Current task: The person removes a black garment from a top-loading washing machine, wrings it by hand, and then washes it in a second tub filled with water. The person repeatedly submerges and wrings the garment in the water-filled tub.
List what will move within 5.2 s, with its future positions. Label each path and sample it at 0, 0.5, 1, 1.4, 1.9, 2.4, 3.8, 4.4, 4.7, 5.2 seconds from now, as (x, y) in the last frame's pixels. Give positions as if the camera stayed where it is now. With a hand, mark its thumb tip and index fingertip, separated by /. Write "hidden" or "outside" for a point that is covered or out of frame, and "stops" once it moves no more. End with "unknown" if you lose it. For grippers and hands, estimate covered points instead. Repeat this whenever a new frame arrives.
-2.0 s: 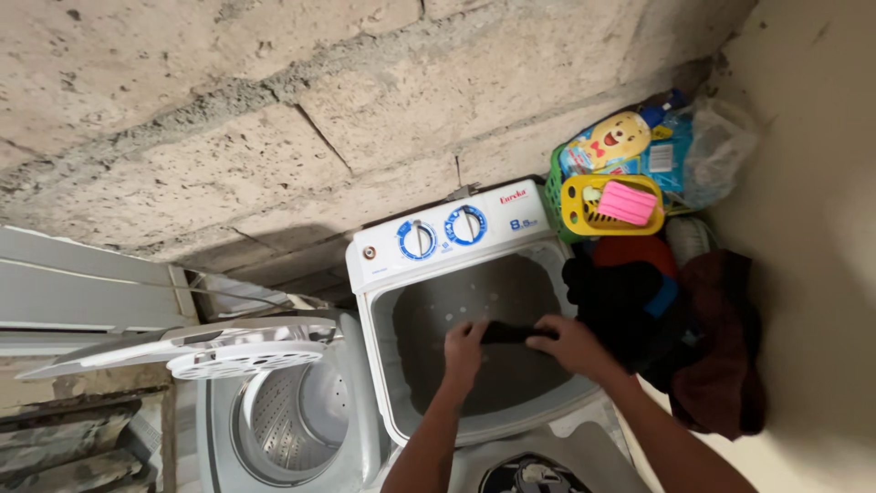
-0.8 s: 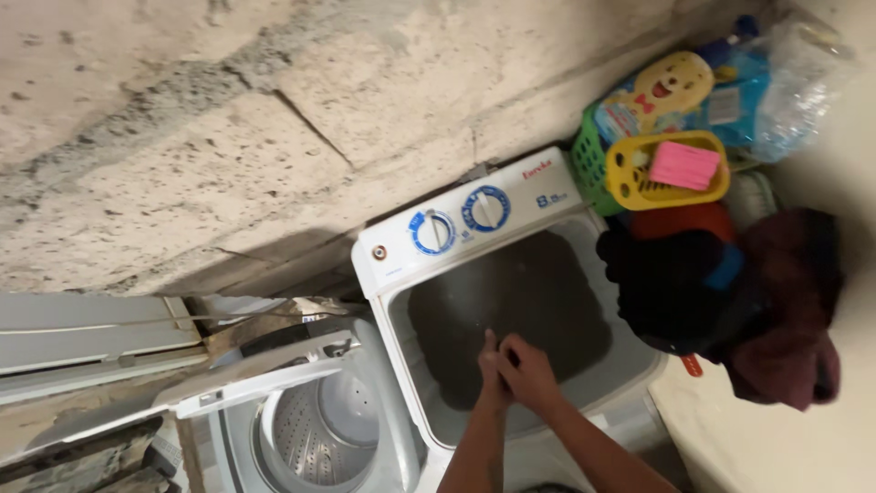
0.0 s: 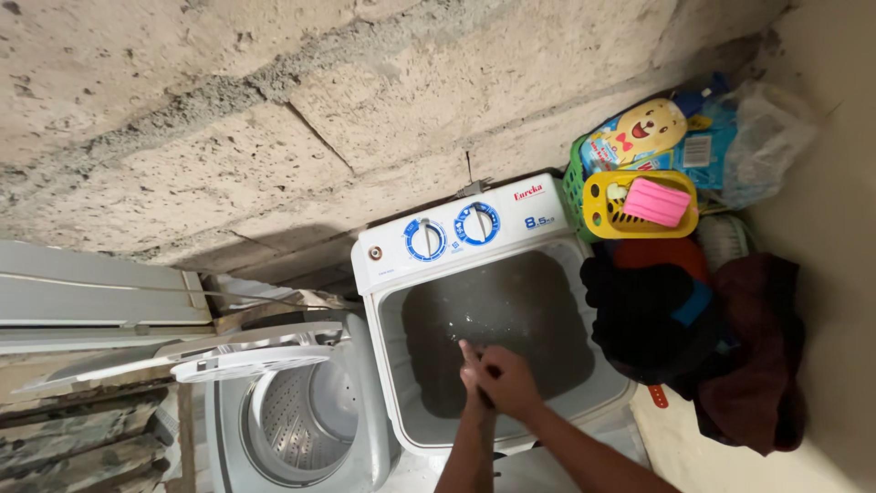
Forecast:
black sock: (490, 371) (509, 351) (498, 349) (487, 360) (494, 357) (502, 352) (505, 355) (510, 357) (490, 363) (500, 355)
left hand: (466, 341)/(490, 345) (473, 342)/(485, 352) (480, 371)/(472, 358) (473, 355)/(476, 355) (487, 339)/(505, 343) (494, 346)/(492, 342) (491, 356)/(480, 335) (509, 360)/(489, 326) (463, 357)/(446, 330) (497, 368)/(480, 334)
right hand: (473, 368)/(478, 369) (525, 316)/(537, 328) (523, 352)/(521, 346) (498, 369)/(492, 362) (486, 345)/(497, 353) (510, 332)/(501, 336) (513, 338)/(507, 328) (518, 333)/(517, 321) (502, 362)/(494, 336) (516, 343)/(510, 323)

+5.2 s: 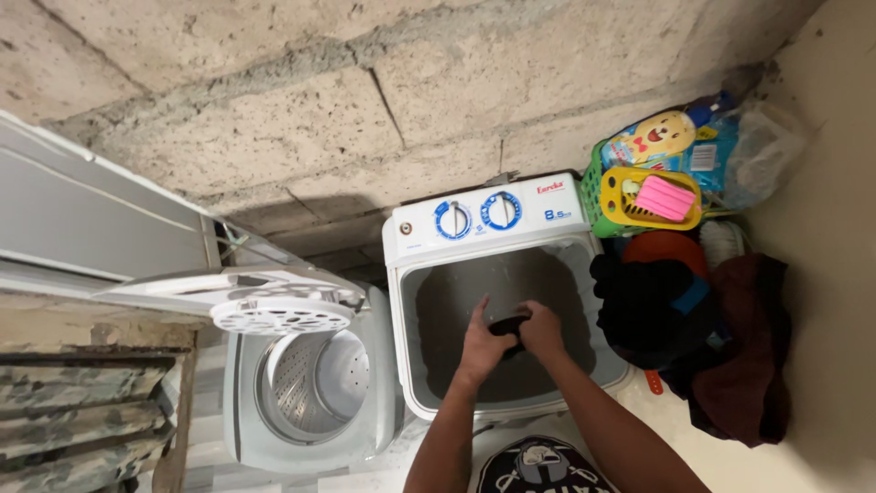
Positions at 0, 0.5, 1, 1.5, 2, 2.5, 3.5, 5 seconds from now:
black sock: (508, 331) (509, 336) (489, 338) (497, 327) (509, 321) (497, 323) (496, 329) (496, 333)
left hand: (505, 340)/(492, 309) (499, 335)/(479, 312) (467, 334)/(456, 309) (492, 336)/(471, 290) (449, 351)/(461, 325) (478, 320)/(468, 299) (466, 359)/(458, 344) (464, 321)/(470, 321)
right hand: (522, 324)/(518, 306) (519, 329)/(514, 301) (502, 333)/(496, 312) (514, 318)/(505, 301) (559, 295)/(555, 291) (510, 331)/(516, 322) (496, 364)/(495, 355) (531, 286)/(514, 305)

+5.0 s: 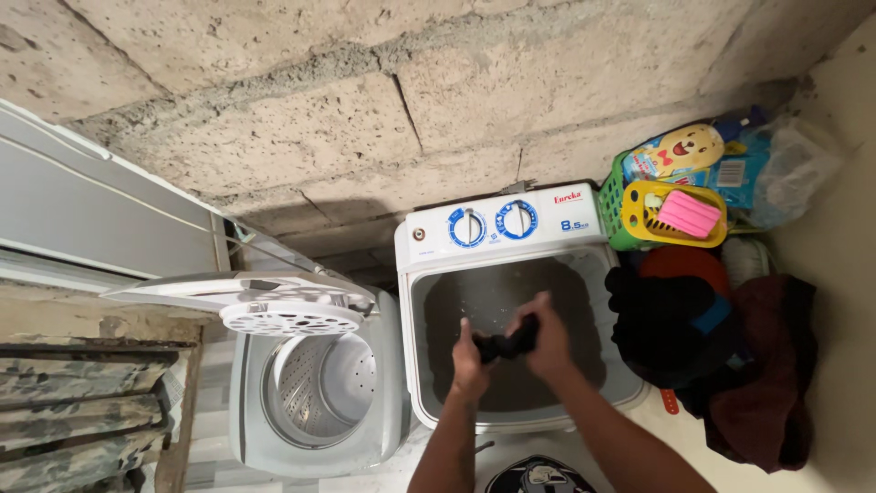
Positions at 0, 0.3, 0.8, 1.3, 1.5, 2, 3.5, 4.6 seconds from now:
black sock: (506, 344) (485, 328) (500, 341) (510, 351) (495, 334) (501, 352) (512, 344) hidden
left hand: (474, 331)/(480, 331) (481, 323)/(504, 331) (465, 320)/(484, 334) (528, 343)/(528, 335) (471, 317)/(488, 322) (467, 359)/(463, 356) (493, 309)/(517, 319) (503, 309)/(513, 315)
right hand: (544, 298)/(526, 317) (488, 314)/(491, 320) (518, 314)/(510, 315) (492, 305)/(512, 322) (515, 295)/(524, 315) (532, 361)/(522, 359) (502, 325)/(498, 327) (494, 314)/(492, 324)

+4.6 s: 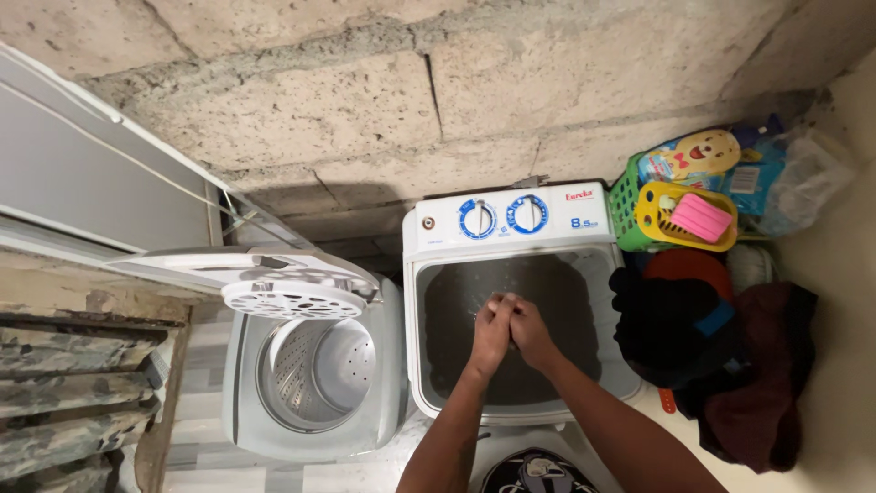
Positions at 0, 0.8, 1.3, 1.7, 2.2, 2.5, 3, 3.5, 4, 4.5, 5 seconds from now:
black sock: hidden (384, 341) (352, 367) stops
black sock: hidden hidden hidden hidden (630, 283) (633, 289) (655, 309) (571, 335) (533, 335) (503, 335) (505, 339)
left hand: (508, 300)/(517, 306) (327, 361)/(340, 354) (361, 337)/(371, 331) (469, 310)/(473, 307) (578, 327)/(581, 325) (613, 327)/(606, 295) (627, 329)/(614, 302) (546, 291)/(560, 311) (493, 314)/(511, 325) (473, 322)/(468, 333) (472, 356)/(467, 352)
right hand: (497, 305)/(495, 315) (343, 355)/(344, 337) (404, 330)/(403, 327) (583, 302)/(587, 293) (660, 303)/(667, 280) (663, 306)/(678, 284) (722, 306)/(732, 297) (582, 312)/(573, 309) (482, 328)/(491, 336) (519, 322)/(523, 315) (510, 384)/(509, 379)

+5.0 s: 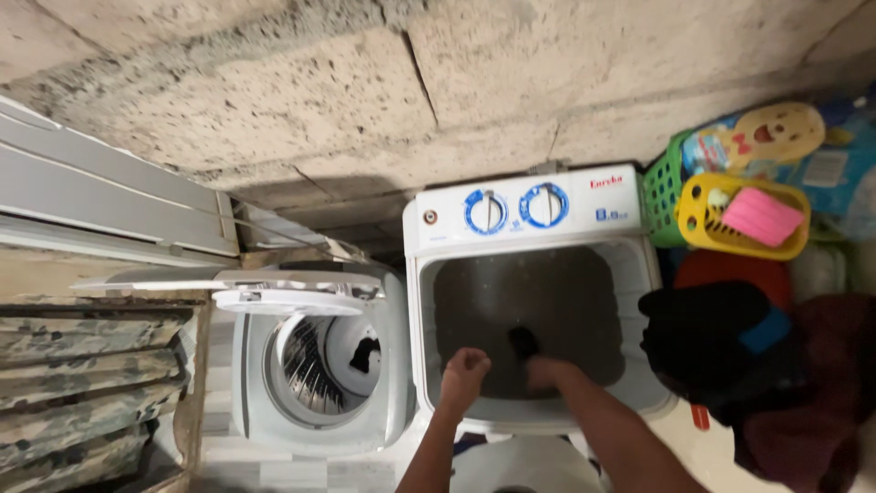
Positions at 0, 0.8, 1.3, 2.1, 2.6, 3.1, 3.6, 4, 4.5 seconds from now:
black sock: (524, 344) (518, 351) (513, 357) (549, 334) (528, 334) (527, 349) (519, 349) (540, 352) (519, 349)
left hand: (487, 364)/(482, 359) (513, 323)/(533, 328) (498, 314)/(509, 325) (521, 334)/(529, 324) (523, 336)/(520, 331) (503, 335)/(492, 312) (493, 339)/(487, 316) (531, 349)/(524, 323) (496, 335)/(488, 310)
right hand: (528, 392)/(527, 386) (519, 332)/(524, 340) (516, 335)/(516, 340) (550, 312)/(550, 315) (536, 341)/(543, 333) (531, 352)/(543, 343) (539, 348)/(535, 333) (552, 332)/(554, 320) (523, 364)/(525, 332)

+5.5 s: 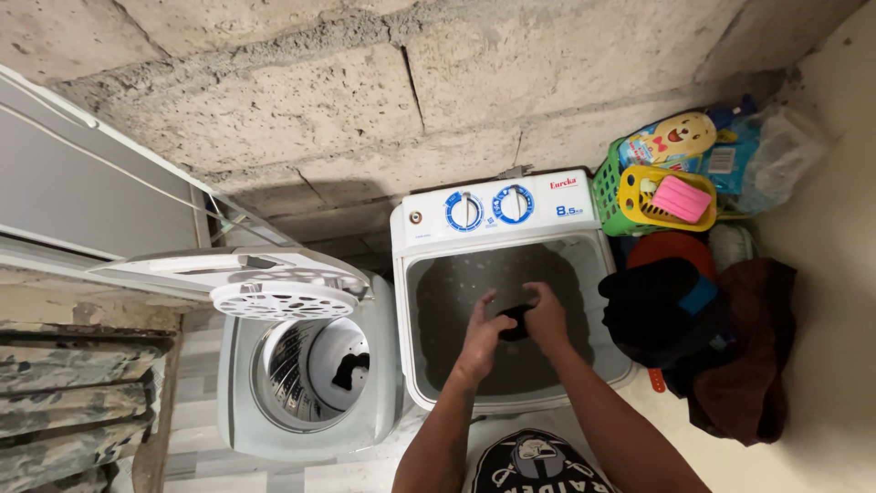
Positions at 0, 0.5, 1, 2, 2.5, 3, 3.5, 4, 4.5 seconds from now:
black sock: (515, 323) (514, 329) (503, 322) (502, 337) (495, 336) (485, 327) (493, 319) (514, 322) (503, 345)
left hand: (510, 320)/(496, 292) (496, 330)/(488, 288) (487, 322)/(478, 289) (475, 352)/(468, 341) (468, 307)/(496, 315) (460, 297)/(475, 307) (478, 298)/(496, 314) (480, 294)/(492, 308) (483, 302)/(504, 309)
right hand: (525, 312)/(528, 289) (521, 299)/(510, 295) (512, 329)/(504, 304) (497, 348)/(496, 348) (475, 333)/(485, 337) (489, 322)/(499, 327) (469, 338)/(477, 340) (521, 285)/(519, 302) (485, 301)/(496, 315)

